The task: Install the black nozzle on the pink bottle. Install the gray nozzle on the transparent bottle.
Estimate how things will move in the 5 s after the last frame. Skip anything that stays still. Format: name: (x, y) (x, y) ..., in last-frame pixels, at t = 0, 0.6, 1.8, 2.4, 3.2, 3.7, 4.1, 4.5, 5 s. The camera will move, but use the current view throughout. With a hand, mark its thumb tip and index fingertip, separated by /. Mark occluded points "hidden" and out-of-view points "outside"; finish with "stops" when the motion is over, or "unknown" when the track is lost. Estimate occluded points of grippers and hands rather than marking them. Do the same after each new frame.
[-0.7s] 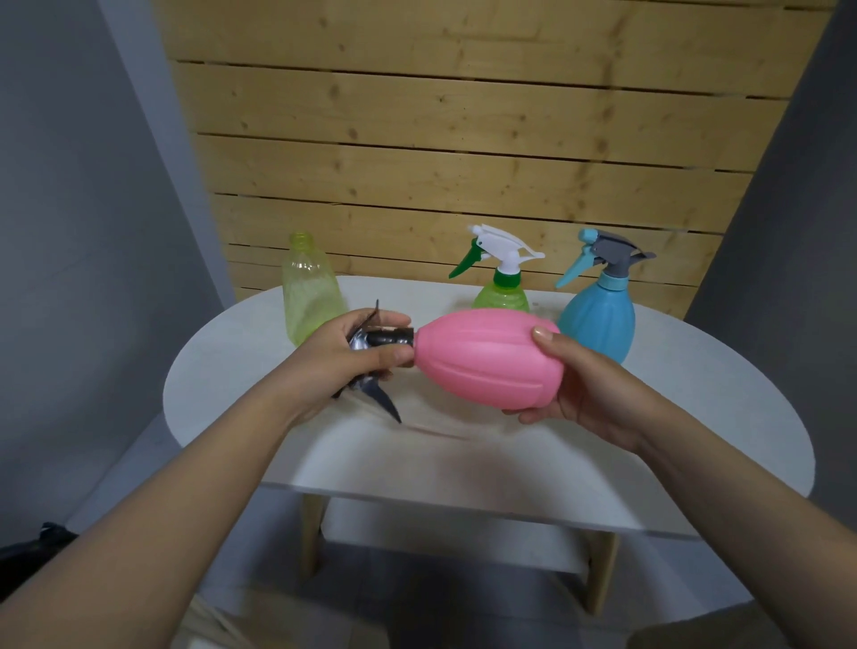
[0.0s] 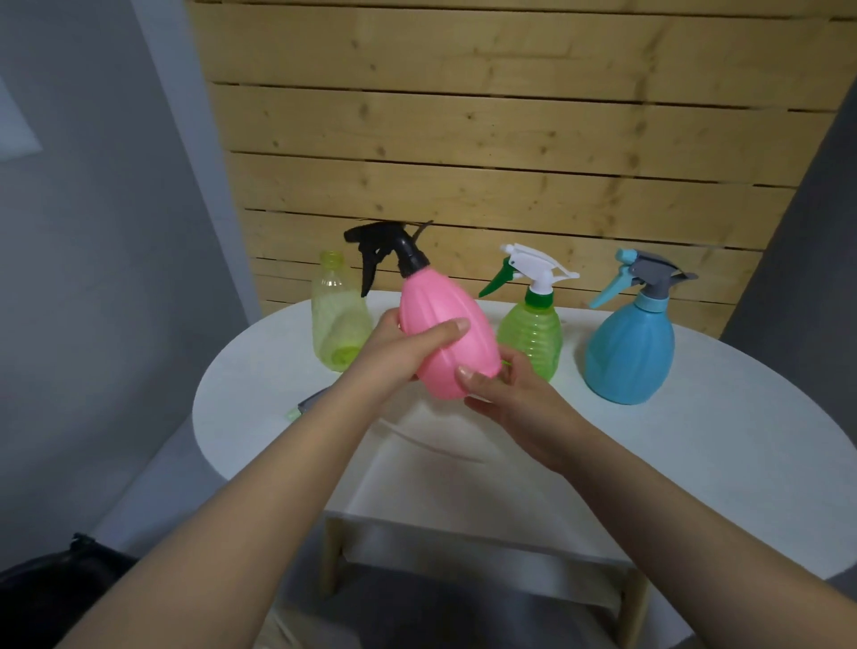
pink spray bottle with black nozzle: (445, 328) (424, 330) stops
transparent yellowish bottle: (340, 314) (340, 314) (340, 314) (327, 313) (557, 386) (599, 393) (596, 384) (587, 387) (540, 427)
gray nozzle with pale green trigger: (313, 401) (313, 401) (268, 377) (263, 380) (350, 367) (352, 347) (341, 344) (341, 343) (428, 373)
left hand: (465, 322)/(425, 307) (442, 341)/(406, 293) (298, 391)/(284, 350) (296, 389)/(281, 353) (382, 378)/(368, 335) (380, 340)/(358, 314) (369, 338)/(345, 313) (375, 342)/(347, 307) (464, 393)/(442, 338)
right hand: (452, 370)/(474, 345) (457, 383)/(463, 365) (328, 345)/(357, 317) (300, 327)/(351, 302) (542, 406)/(554, 338) (586, 418)/(594, 347) (585, 412)/(595, 339) (584, 429)/(584, 345) (541, 457)/(535, 377)

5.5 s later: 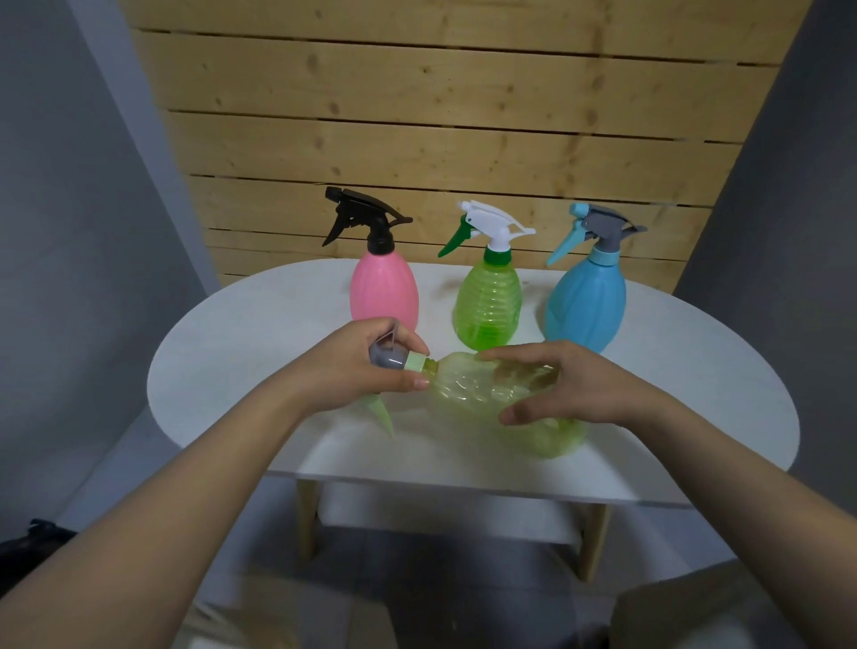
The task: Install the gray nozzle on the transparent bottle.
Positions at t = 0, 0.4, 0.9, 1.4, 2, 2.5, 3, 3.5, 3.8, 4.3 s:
transparent yellowish bottle: (506, 399) (520, 433) (461, 365) (459, 369) (462, 376) (458, 373) (452, 368) (451, 360) (451, 364) (457, 360)
gray nozzle with pale green trigger: (391, 355) (392, 373) (333, 354) (330, 350) (330, 349) stops
left hand: (429, 381)/(426, 351) (431, 402)/(434, 368) (378, 372)/(380, 350) (371, 365)/(370, 342) stops
right hand: (498, 417)/(473, 357) (509, 406)/(480, 415) (519, 334)/(501, 332) (519, 347)/(496, 343) (516, 335)/(491, 379) (514, 339)/(480, 351) (500, 360)/(484, 328) (488, 381)/(487, 316) (497, 365)/(488, 313) (485, 357)/(487, 326)

